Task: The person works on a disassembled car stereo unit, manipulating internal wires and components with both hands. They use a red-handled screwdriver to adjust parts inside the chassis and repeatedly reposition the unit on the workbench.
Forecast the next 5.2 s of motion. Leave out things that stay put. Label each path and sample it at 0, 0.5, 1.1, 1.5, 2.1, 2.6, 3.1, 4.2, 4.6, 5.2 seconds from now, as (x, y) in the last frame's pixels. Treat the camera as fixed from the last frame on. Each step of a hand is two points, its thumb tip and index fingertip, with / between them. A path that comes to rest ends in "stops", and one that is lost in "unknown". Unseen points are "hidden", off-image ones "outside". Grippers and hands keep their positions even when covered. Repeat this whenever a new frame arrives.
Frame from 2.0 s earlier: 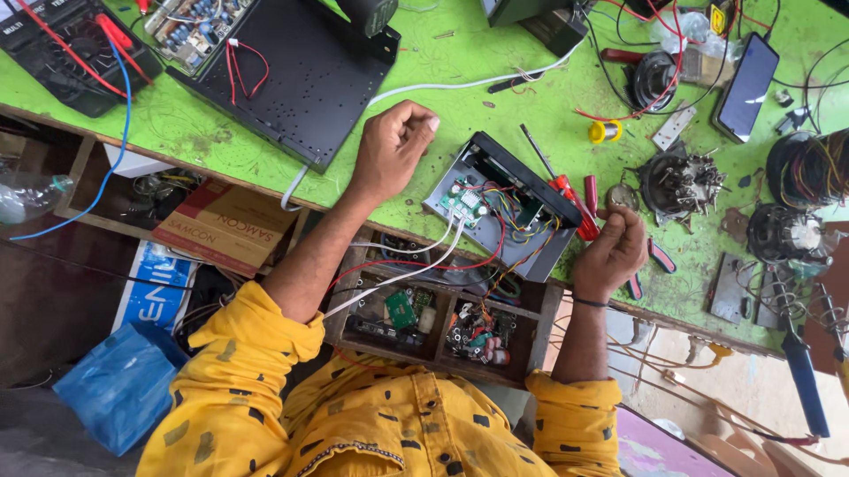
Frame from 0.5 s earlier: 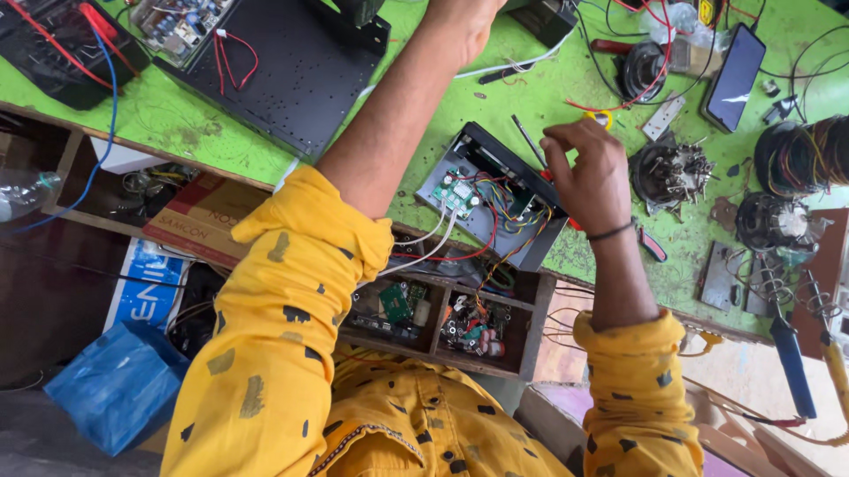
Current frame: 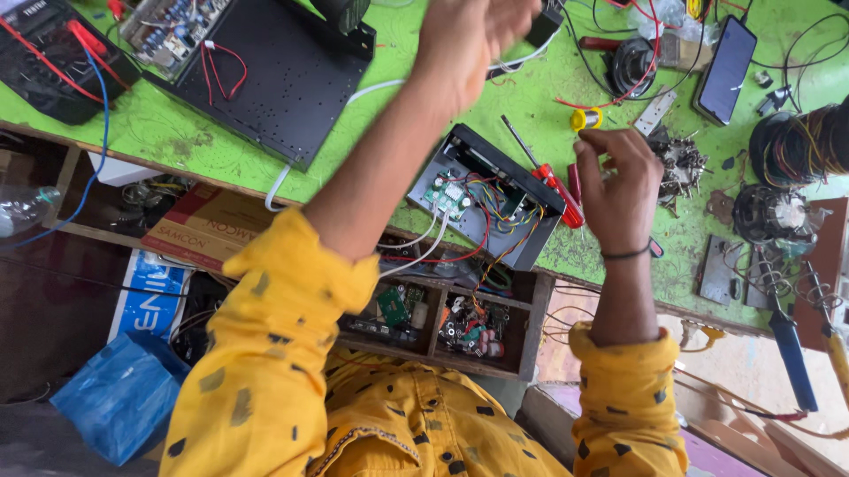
small metal screw: hidden (480, 186) hidden hidden (438, 271) (462, 281) (449, 291) (451, 297) stops
left hand: outside (466, 178)/(497, 157) (435, 211)/(438, 204) (377, 235)/(380, 219) (423, 276)/(429, 261) (457, 288)/(451, 279) (450, 274)/(435, 280) (450, 292)/(433, 292) (447, 289)/(431, 291) (448, 302)/(429, 304)
right hand: (580, 141)/(583, 134) (487, 197)/(495, 187) (530, 117)/(536, 111) (607, 134)/(612, 133) (622, 236)/(614, 241) (472, 292)/(475, 281) (466, 297)/(465, 290) (462, 305)/(462, 299) (461, 305)/(465, 290) (457, 310)/(465, 286)

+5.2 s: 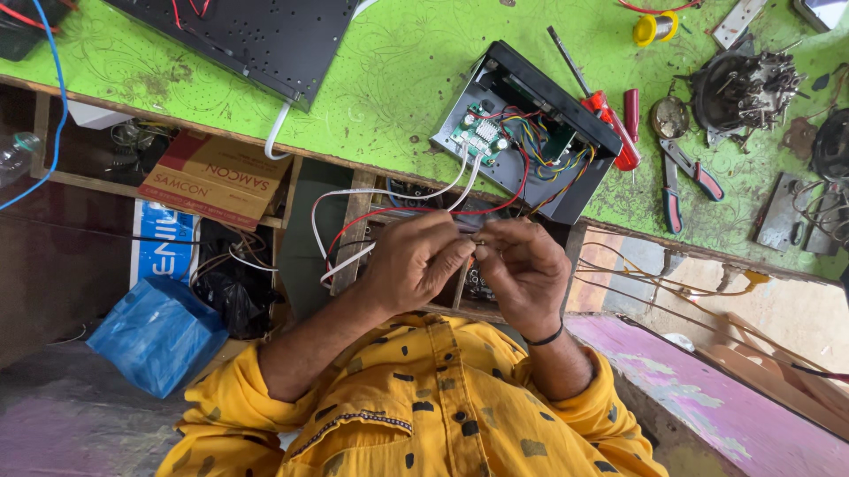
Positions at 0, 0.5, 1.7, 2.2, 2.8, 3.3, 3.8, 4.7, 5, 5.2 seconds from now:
open car stereo chassis: (527, 133) (527, 133) (527, 133) (527, 133) (518, 133) (510, 153) (522, 173) (536, 196) (535, 205) (535, 205)
small green circuit board: (480, 135) (480, 135) (480, 135) (488, 124) (487, 143) (496, 166) (492, 191) (501, 220) (498, 227) (498, 231)
left hand: (473, 246)/(452, 248) (469, 243)/(450, 247) (442, 207)/(440, 224) (449, 136)/(445, 135) (464, 164)/(454, 157) (492, 185)/(482, 186) (484, 230)/(470, 229) (447, 215)/(463, 220) (458, 219)/(473, 224) (458, 216)/(473, 222)
right hand: (481, 252)/(491, 228) (482, 248)/(484, 238) (522, 235)/(519, 234) (488, 146)/(509, 112) (535, 148)/(536, 139) (535, 183)/(538, 172) (501, 240)/(523, 172) (511, 250)/(520, 206) (508, 259)/(514, 215) (509, 261)/(513, 217)

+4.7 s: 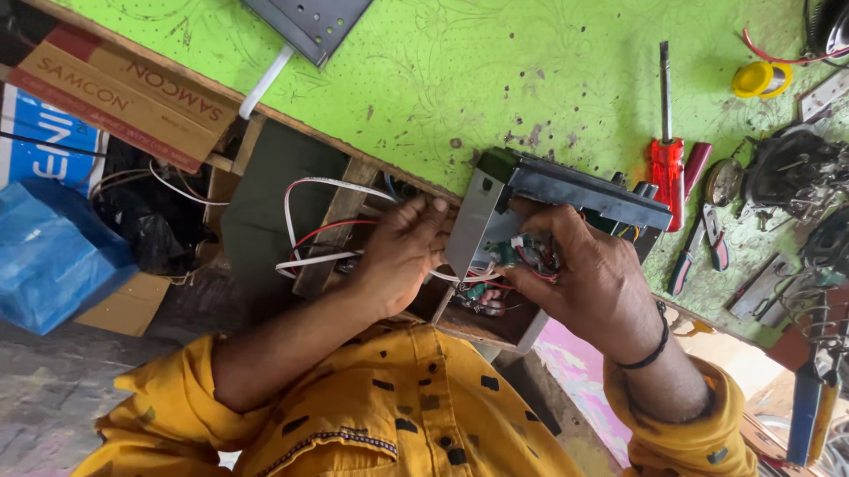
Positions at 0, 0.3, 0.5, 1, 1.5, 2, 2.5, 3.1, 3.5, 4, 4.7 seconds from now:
left hand: (440, 204)/(457, 214) (450, 210)/(465, 220) (451, 207)/(466, 218) (457, 207)/(473, 213) (457, 209)/(464, 205) (454, 209)/(461, 206) (456, 206)/(464, 206) (458, 206)/(468, 204) (467, 204)/(472, 201) (471, 204)/(471, 198) (466, 202)/(468, 193)
right hand: (509, 273)/(533, 228) (504, 283)/(525, 237) (503, 284)/(522, 238) (502, 284)/(524, 236) (513, 278)/(527, 233) (512, 279)/(523, 231) (511, 277)/(516, 230) (495, 292)/(509, 233) (488, 260)/(513, 226) (485, 243)/(506, 219) (484, 232)/(496, 225)

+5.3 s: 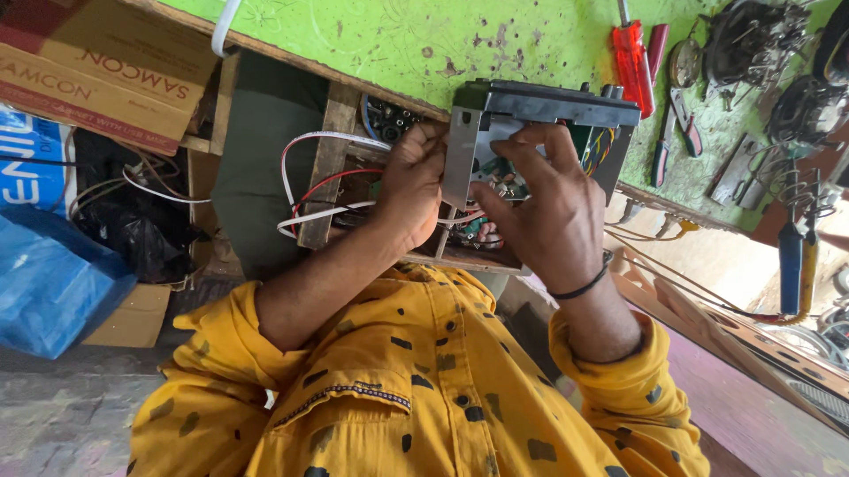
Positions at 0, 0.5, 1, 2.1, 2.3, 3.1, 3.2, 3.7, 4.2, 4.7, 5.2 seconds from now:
open car stereo chassis: (540, 148) (543, 145) (537, 149) (536, 152) (531, 152) (517, 162) (518, 159) (525, 156) stops
small green circuit board: (504, 180) hidden hidden (518, 173) (503, 173) (491, 164) (502, 164) (501, 161) (500, 158) (499, 156) hidden
left hand: (451, 144)/(453, 130) (451, 139)/(453, 127) (450, 146)/(448, 131) (452, 148)/(453, 133) (445, 153)/(445, 136) (426, 151)/(429, 136) (429, 154)/(433, 137) (443, 158)/(446, 139) (443, 158)/(446, 140) (435, 159)/(442, 143) (414, 145)/(441, 149)
right hand: (478, 189)/(499, 150) (487, 186)/(491, 163) (483, 181)/(484, 166) (446, 240)/(491, 175) (457, 238)/(470, 188) (459, 209)/(449, 193) (460, 199)/(457, 185) (469, 165)/(473, 151) (462, 165)/(469, 150) (457, 173)/(462, 148) (453, 166)/(461, 158)

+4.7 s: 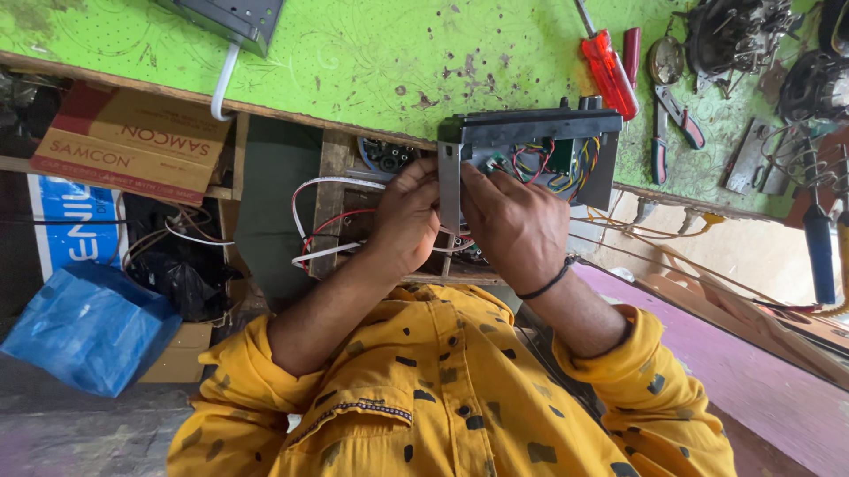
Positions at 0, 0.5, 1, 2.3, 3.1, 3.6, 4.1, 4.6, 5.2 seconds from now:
small green circuit board: (500, 170) hidden hidden hidden (481, 184) (489, 182) (482, 186) stops
left hand: (445, 179)/(450, 163) (420, 168)/(447, 169) (455, 202)/(434, 159) (437, 208)/(415, 170) (442, 199)/(421, 165) (454, 185)/(433, 153) (451, 186)/(441, 164) (448, 188)/(437, 173) (449, 188)/(435, 175)
right hand: (462, 191)/(464, 166) (457, 185)/(465, 176) (463, 200)/(465, 167) (447, 190)/(454, 175) (478, 225)/(511, 172) (487, 212)/(511, 170) (495, 198)/(508, 171) stops

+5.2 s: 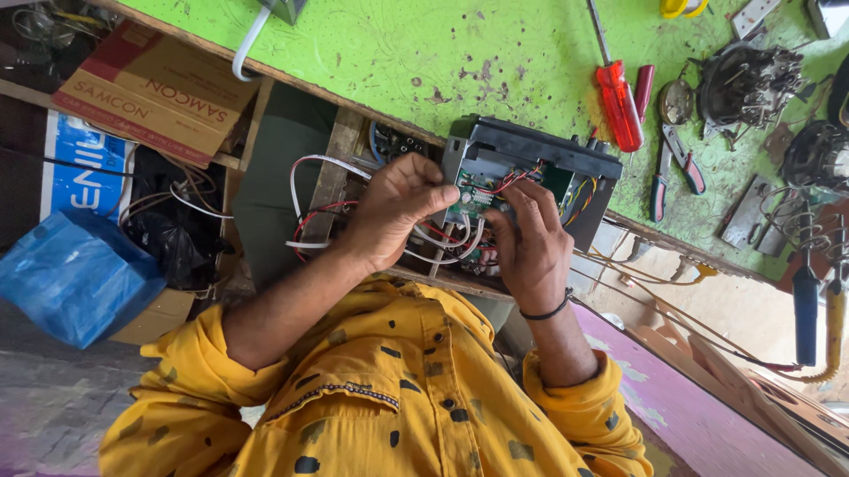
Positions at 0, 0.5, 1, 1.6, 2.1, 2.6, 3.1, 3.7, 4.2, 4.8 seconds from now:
small green circuit board: (478, 196) (480, 198) (483, 198) (484, 197) (489, 192) (484, 192) (488, 202) (494, 205) (496, 204) (486, 208)
left hand: (449, 192)/(438, 179) (452, 195)/(441, 180) (452, 197)/(442, 183) (455, 196)/(443, 185) (463, 184)/(452, 177) (466, 178)/(446, 171) (474, 181)/(453, 172) (475, 190)/(457, 180) stops
right hand: (489, 211)/(506, 189) (494, 210)/(510, 190) (561, 224)/(561, 211) (569, 285)/(542, 267) (530, 189)/(502, 174) (503, 184)/(496, 169) (496, 185)/(488, 173) (515, 220)/(508, 212) (504, 183)/(498, 178) (495, 188)/(491, 181)

